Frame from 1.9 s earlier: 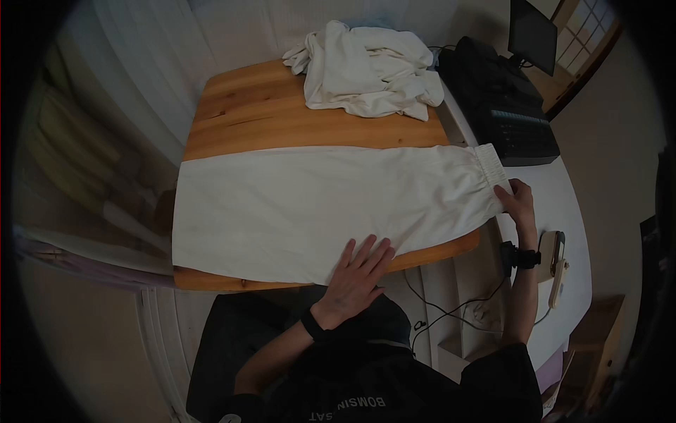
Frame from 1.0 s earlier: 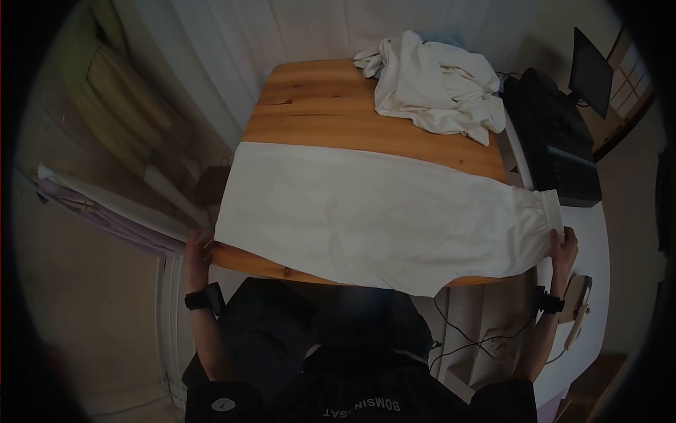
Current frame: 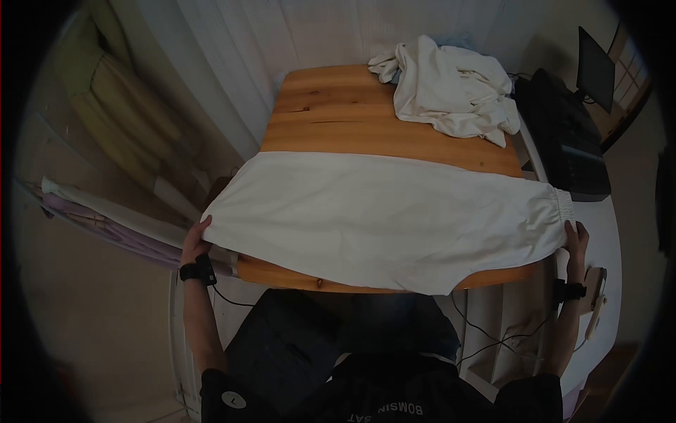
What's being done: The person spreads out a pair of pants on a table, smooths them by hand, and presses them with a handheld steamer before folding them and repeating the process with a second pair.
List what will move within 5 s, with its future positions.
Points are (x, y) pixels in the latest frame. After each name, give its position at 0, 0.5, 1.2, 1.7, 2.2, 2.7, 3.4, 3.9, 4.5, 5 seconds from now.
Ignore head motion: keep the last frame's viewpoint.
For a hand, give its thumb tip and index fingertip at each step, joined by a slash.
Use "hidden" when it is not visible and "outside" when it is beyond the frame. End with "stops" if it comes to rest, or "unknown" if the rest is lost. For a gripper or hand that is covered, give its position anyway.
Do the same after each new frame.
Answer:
white pants: (386, 220) (377, 218) (425, 215) (430, 217) (434, 219) (435, 218) (430, 215) (404, 216) (422, 221) (424, 220)
left hand: (209, 216)/(216, 212) (191, 229)/(195, 229) (376, 241)/(386, 223) (368, 268)/(371, 255) (370, 237)/(371, 228) (370, 257)/(375, 246) (379, 276)/(388, 259) (370, 278)/(382, 262) (410, 284)/(421, 270) (332, 167)/(331, 154)
right hand: (568, 220)/(566, 223) (542, 213)/(542, 214) (541, 217)/(540, 216) (541, 215)/(539, 215) (542, 217)/(541, 217) (540, 216)/(539, 216) (520, 210)/(530, 198) (372, 162)/(380, 154) (419, 175)/(430, 167) (400, 301)/(405, 265)

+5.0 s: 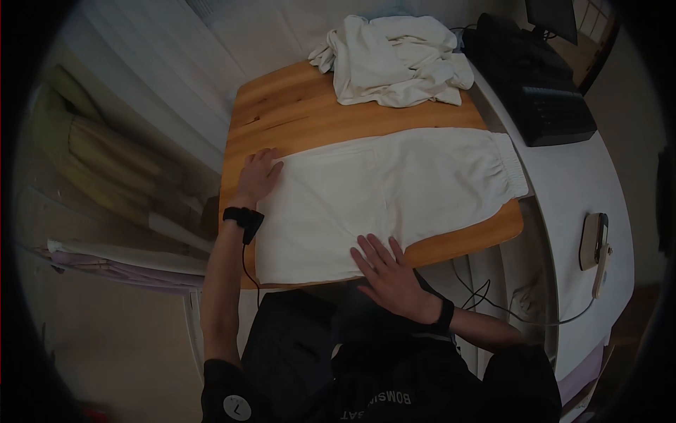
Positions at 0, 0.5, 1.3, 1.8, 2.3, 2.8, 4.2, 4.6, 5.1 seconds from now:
white pants: (375, 201) (386, 199) (371, 207) (373, 200) (382, 199) (372, 203) (308, 219) (311, 219) (322, 236)
left hand: (280, 169)/(277, 157) (260, 184)/(252, 194) (255, 226)/(249, 225) (344, 167)/(341, 153) (348, 156)/(343, 149) (399, 282)/(388, 242) (309, 261)/(297, 233) (285, 255)/(270, 229) (276, 307)/(281, 275)
right hand: (363, 287)/(357, 251) (360, 279)/(354, 252) (497, 175)/(516, 156) (501, 178)/(512, 170) (503, 180)/(516, 171) (508, 167)/(517, 154) (364, 261)/(364, 230) (380, 274)/(367, 238) (406, 276)/(380, 269)

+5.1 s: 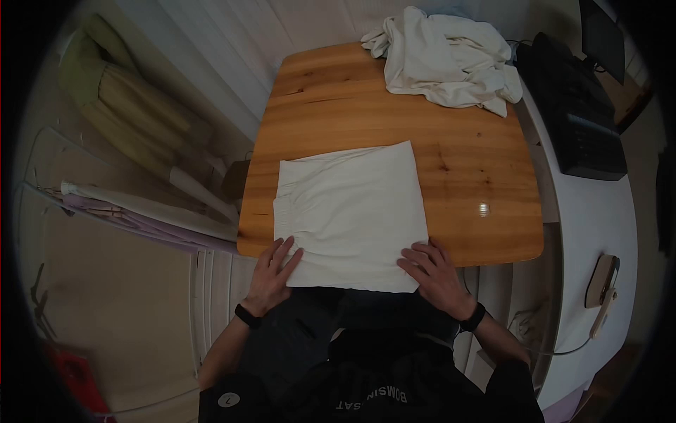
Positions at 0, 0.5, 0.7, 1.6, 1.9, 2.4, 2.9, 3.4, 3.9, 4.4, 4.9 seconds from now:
white pants: (351, 219) (361, 229) (364, 228) (407, 196) (407, 199) (415, 213) (417, 225) (411, 247) (341, 213) (292, 21) (316, 70)
left hand: (289, 281)/(302, 250) (280, 283)/(302, 255) (279, 280)/(300, 252) (362, 237)/(323, 200) (351, 237)/(316, 214) (349, 284)/(344, 282) (388, 280)/(379, 264) (371, 305)/(367, 275) (234, 164)/(269, 145) (264, 24)/(271, 28) (283, 93)/(280, 94)
right hand: (425, 274)/(403, 262) (434, 287)/(412, 274) (444, 287)/(420, 272) (437, 279)/(446, 276) (433, 272)/(433, 265) (456, 282)/(447, 275) (429, 293)/(447, 275) (432, 305)/(454, 280) (389, 129)/(377, 143) (305, 16)/(310, 22) (314, 92)/(315, 98)

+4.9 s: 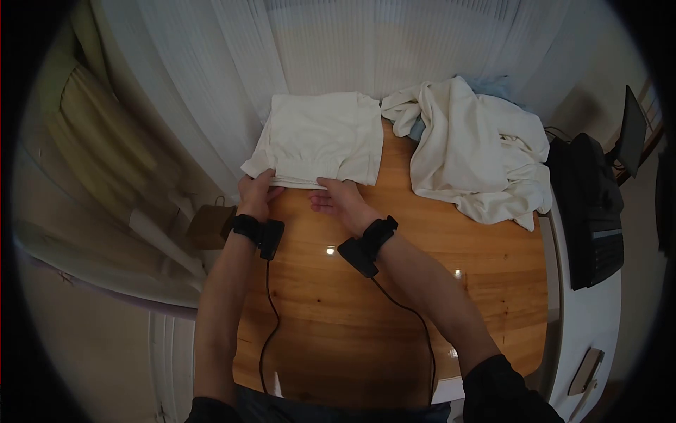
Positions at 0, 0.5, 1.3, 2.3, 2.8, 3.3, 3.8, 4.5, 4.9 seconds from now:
white pants: (477, 153) (477, 153) (483, 151) (404, 333) outside (430, 301) (398, 279) outside (416, 292)
left hand: (273, 169)/(268, 166) (263, 163)/(243, 152) (416, 153)/(393, 135) (337, 416)/(341, 405) unknown
right hand: (317, 178)/(316, 184) (332, 238)/(337, 223) (478, 149)/(492, 141) (527, 317)/(534, 300) outside/(560, 415) (592, 315)/(586, 305) (520, 314)/(525, 304) unknown

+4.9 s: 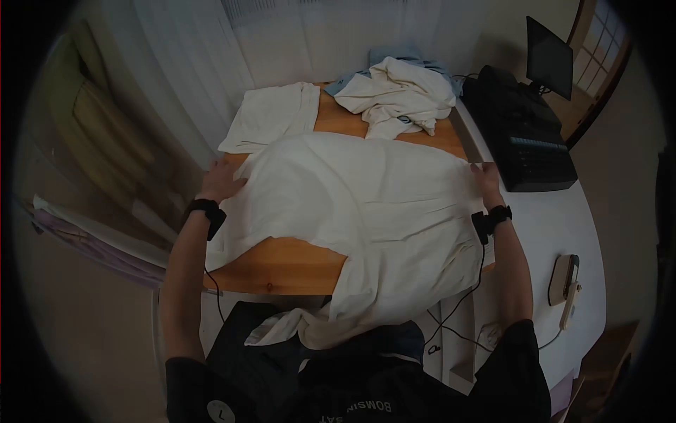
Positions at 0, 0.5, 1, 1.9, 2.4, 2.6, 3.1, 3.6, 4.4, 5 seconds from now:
white pants: (364, 217) (358, 225) (351, 227) (334, 235) (340, 230) (338, 227) (338, 226) (340, 222) (340, 224) (352, 217)
left hand: (243, 180)/(235, 166) (222, 219)/(212, 202) (218, 298)/(218, 297) (191, 253)/(187, 252) (209, 264)/(208, 256) (219, 253)/(212, 249) (211, 224)/(204, 224) (223, 188)/(217, 181) (233, 202)/(231, 188) (241, 229)/(244, 205)
right hand: (473, 165)/(483, 162) (472, 189)/(476, 173) (473, 200)/(483, 187) (487, 233)/(497, 225) (415, 238)/(417, 209) (397, 225)/(403, 192) unknown

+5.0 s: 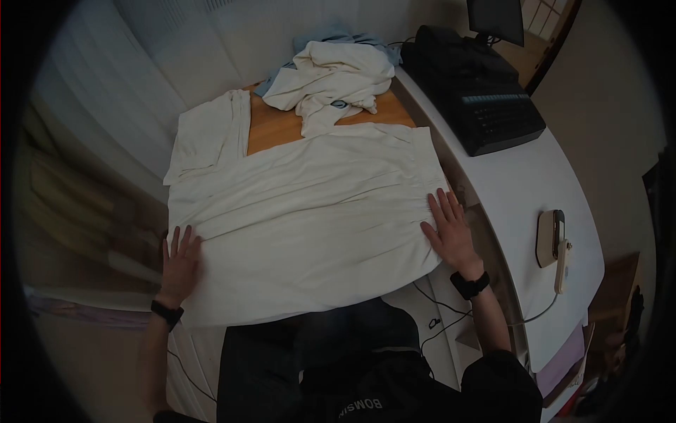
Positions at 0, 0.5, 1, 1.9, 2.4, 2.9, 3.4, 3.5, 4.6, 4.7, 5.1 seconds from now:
white pants: (312, 217) (311, 222) (311, 222) (311, 222) (311, 222) (311, 222) (311, 222) (311, 222) (301, 222) (304, 218) (298, 220)
cream handheld steamer: (553, 244) (553, 244) (552, 242) (376, 248) (364, 256) (416, 238) (255, 222) (252, 224) (313, 177) (367, 160) (319, 173)
left hand: (200, 262)/(196, 238) (275, 294)/(261, 260) (255, 281)/(249, 256) (232, 233)/(235, 217) (239, 229)/(237, 213) (253, 246)/(240, 222) (265, 289)/(249, 257) (264, 289)/(248, 258) (253, 286)/(251, 268) (252, 285)/(249, 266) (293, 281)/(297, 263)
right hand: (426, 225)/(433, 196) (524, 242)/(537, 224) (561, 256)/(551, 260) (390, 286)/(384, 288) (371, 305)/(369, 299) (419, 281)/(418, 283) (266, 248)/(273, 254) (258, 248)/(266, 255) (326, 193)/(327, 208) (376, 178)/(376, 191) (329, 199)/(332, 208)

